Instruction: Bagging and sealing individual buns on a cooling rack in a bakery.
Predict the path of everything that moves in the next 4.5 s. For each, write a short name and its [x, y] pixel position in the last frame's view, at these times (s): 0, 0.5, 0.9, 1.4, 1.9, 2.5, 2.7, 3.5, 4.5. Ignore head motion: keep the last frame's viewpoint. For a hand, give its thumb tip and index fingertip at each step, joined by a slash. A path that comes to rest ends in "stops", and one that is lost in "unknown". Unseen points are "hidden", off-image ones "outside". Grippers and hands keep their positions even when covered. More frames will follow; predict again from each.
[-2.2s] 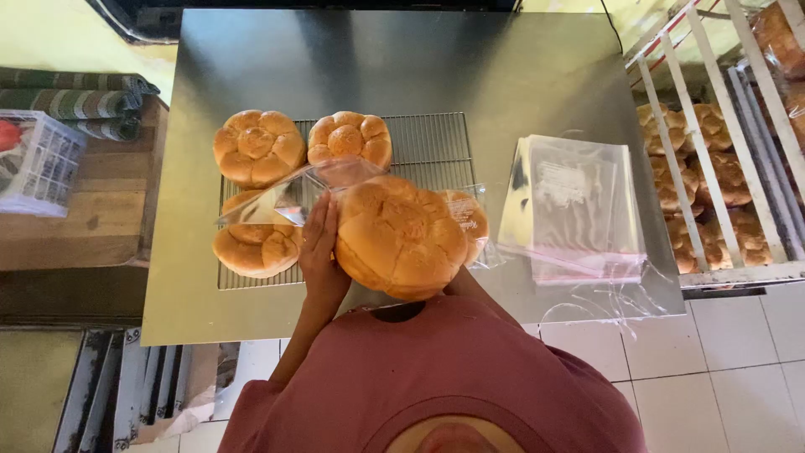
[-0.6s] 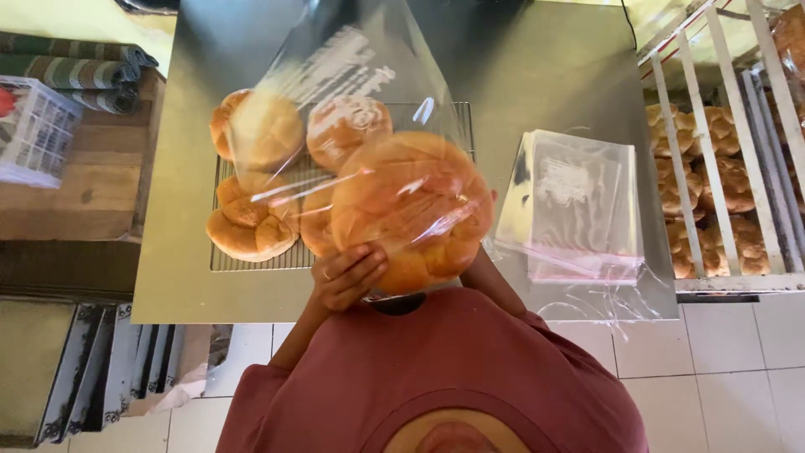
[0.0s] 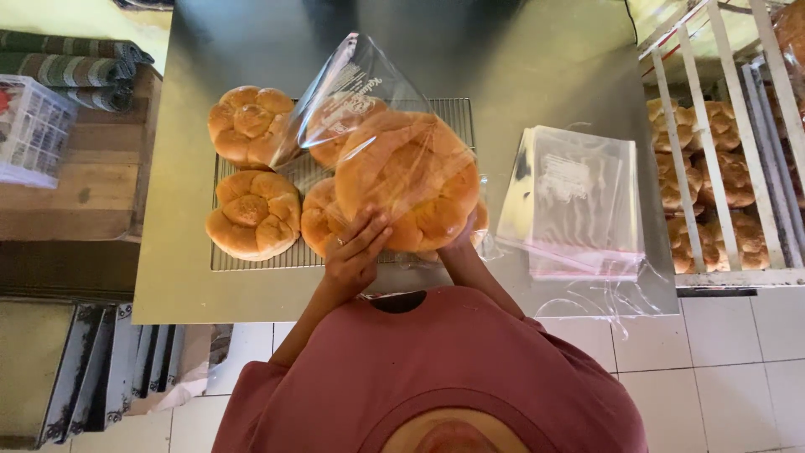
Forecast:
round flower-shaped bun: [406, 181] [402, 170] [408, 165] [403, 163] [392, 178] [413, 158] [437, 140] [471, 139] [439, 181]
clear printed plastic bag: [377, 138] [384, 141] [383, 139] [381, 132] [378, 146] [406, 138] [431, 120] [466, 117] [443, 182]
left hand: [368, 238]/[387, 228] [385, 242]/[407, 230] [403, 250]/[428, 237] [454, 237]/[445, 200] [448, 186]/[449, 151] [476, 233]/[486, 208] [459, 227]/[471, 196] [415, 207]/[416, 204] [423, 209]/[419, 210]
right hand: [468, 188]/[433, 167] [468, 184]/[432, 161] [479, 173]/[426, 159] [474, 185]/[441, 164] [455, 190]/[433, 170] [476, 181]/[451, 163] [484, 177]/[461, 160] [505, 170]/[496, 145] [486, 178]/[467, 158]

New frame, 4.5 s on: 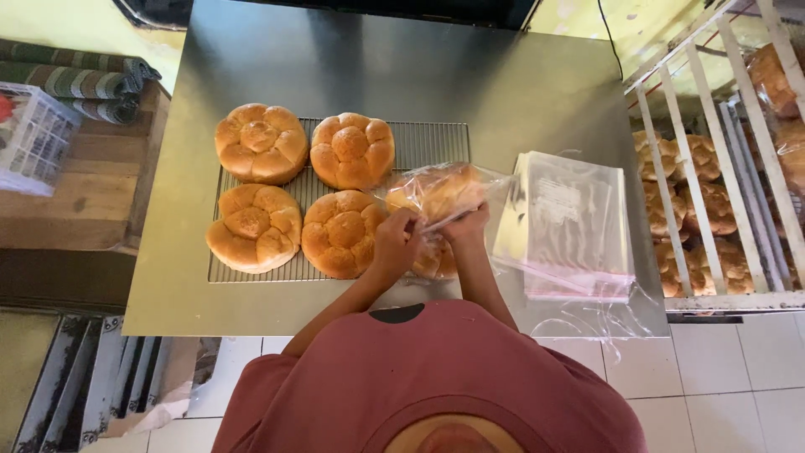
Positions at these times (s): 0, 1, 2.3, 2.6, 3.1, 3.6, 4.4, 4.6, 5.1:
round flower-shaped bun: [436, 195] [421, 179] [416, 173] [408, 176] [380, 223] [383, 228] [387, 219] [371, 221] [360, 234]
clear printed plastic bag: [440, 196] [425, 174] [421, 164] [411, 167] [382, 215] [386, 217] [390, 210] [379, 211] [369, 227]
left hand: [422, 222]/[417, 223] [381, 186]/[373, 187] [368, 153]/[360, 159] [346, 151]/[336, 162] [301, 206]/[292, 214] [330, 242]/[336, 219] [336, 204]/[333, 206] [331, 199]/[334, 191] [325, 204]/[333, 192]
right hand: [481, 194]/[463, 174] [476, 185]/[483, 168] [488, 138]/[492, 148] [491, 145]/[490, 146] [462, 189]/[460, 188] [464, 189]/[459, 188] [462, 188]/[466, 178] [387, 211]/[392, 206] [343, 209]/[335, 196]

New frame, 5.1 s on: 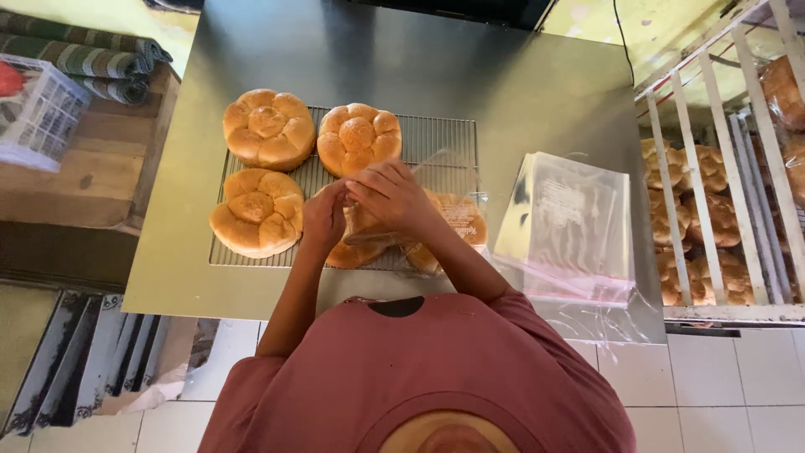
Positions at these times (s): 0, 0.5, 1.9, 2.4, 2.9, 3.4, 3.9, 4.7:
round flower-shaped bun: [372, 223] [379, 226] [399, 216] [396, 216] [395, 217] [392, 216] [392, 216] [398, 210]
clear printed plastic bag: [382, 216] [387, 218] [408, 210] [405, 210] [405, 211] [402, 210] [397, 210] [401, 201]
thin adhesive backing strip: hidden hidden [468, 161] [490, 158] [527, 146] [611, 145] hidden hidden
left hand: [339, 192]/[347, 179] [352, 206]/[354, 198] [337, 195]/[343, 190] [333, 197]/[338, 192] [331, 199]/[335, 193] [329, 195]/[334, 188] [334, 198]/[342, 192] [338, 184]/[346, 172]
right hand: [358, 196]/[352, 182] [357, 200]/[355, 187] [556, 116]/[544, 118] [587, 116]/[580, 115] [647, 100]/[641, 98] [704, 182]/[709, 176] [449, 217]/[455, 206] [468, 183]/[459, 169]

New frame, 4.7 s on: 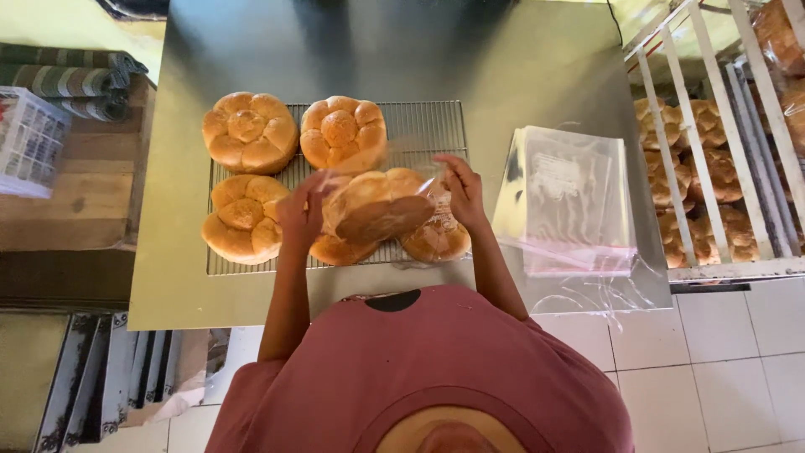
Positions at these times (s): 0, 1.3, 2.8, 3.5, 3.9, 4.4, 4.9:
round flower-shaped bun: [381, 206] [383, 199] [434, 133] stops
clear printed plastic bag: [381, 198] [384, 198] [435, 132] stops
clear printed plastic bag: [576, 200] [576, 200] [576, 200] [576, 200] [576, 200] [576, 200] [580, 176]
left hand: [316, 187]/[322, 174] [326, 193]/[328, 187] [400, 169]/[405, 164] [391, 175]/[394, 169] [388, 186]/[390, 183] [355, 216]/[354, 213] [373, 224]/[373, 220]
right hand: [448, 171]/[437, 159] [447, 190]/[441, 182] [491, 167]/[500, 172] [575, 245]/[568, 250] [536, 208]/[556, 203] [533, 205]/[553, 197] [550, 206]/[550, 206]

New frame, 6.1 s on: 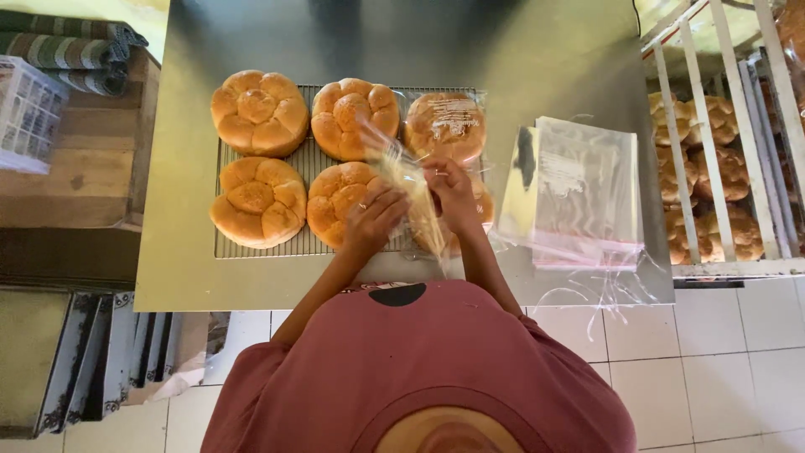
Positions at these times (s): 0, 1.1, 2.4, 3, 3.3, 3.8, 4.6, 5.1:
clear printed plastic bag: [409, 189] [373, 204] [379, 162] [387, 148] [388, 156] [392, 193] [282, 197] [242, 199]
left hand: [403, 212]/[409, 201] [295, 178]/[306, 185] [324, 187]/[329, 183] [335, 207]/[338, 198] [348, 214]/[349, 202] [373, 225]/[373, 210] [248, 223]/[234, 187] [249, 236]/[234, 212]
right hand: [430, 175]/[428, 166] [451, 177]/[448, 168] [454, 176]/[454, 181] [427, 191]/[426, 178] [413, 218]/[418, 199] [380, 230]/[376, 217] [386, 208]/[382, 201] [359, 185]/[370, 158]

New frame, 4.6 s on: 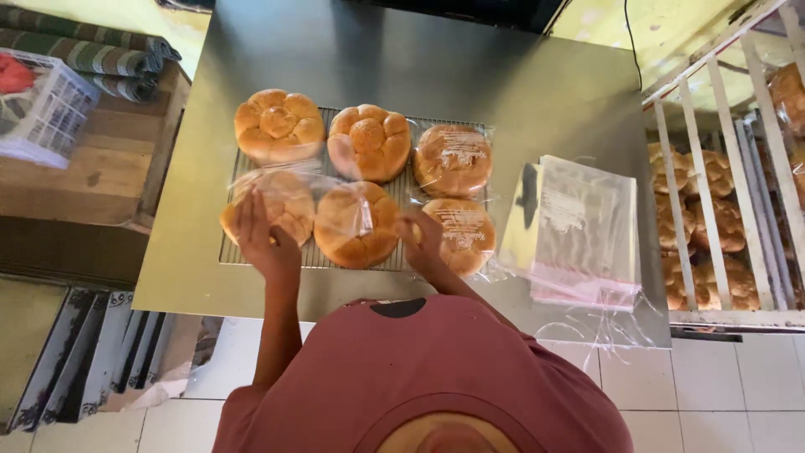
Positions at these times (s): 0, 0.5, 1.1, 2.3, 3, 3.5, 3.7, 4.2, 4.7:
round flower-shaped bun: [357, 224] [357, 224] [356, 229] [351, 235] [413, 219] [417, 231] [418, 223] [435, 195] [437, 193]
clear printed plastic bag: [308, 201] [268, 201] [283, 185] [267, 173] [302, 154] [331, 156] [334, 153] [357, 132] [340, 123]
left hand: [269, 226]/[261, 190] [265, 240]/[254, 215] [324, 243]/[322, 222] [305, 239]/[299, 218] [313, 201]/[302, 154] [328, 210]/[321, 158] [337, 217]/[342, 167] [383, 227]/[397, 203] [385, 234]/[391, 230]
right hand: [400, 222]/[396, 216] [372, 199]/[384, 175] [363, 195]/[376, 191] [371, 178]/[356, 188] [467, 203]/[439, 206] [491, 213]/[455, 210] [497, 213]/[459, 208] [518, 214]/[472, 201] [487, 178]/[435, 158]

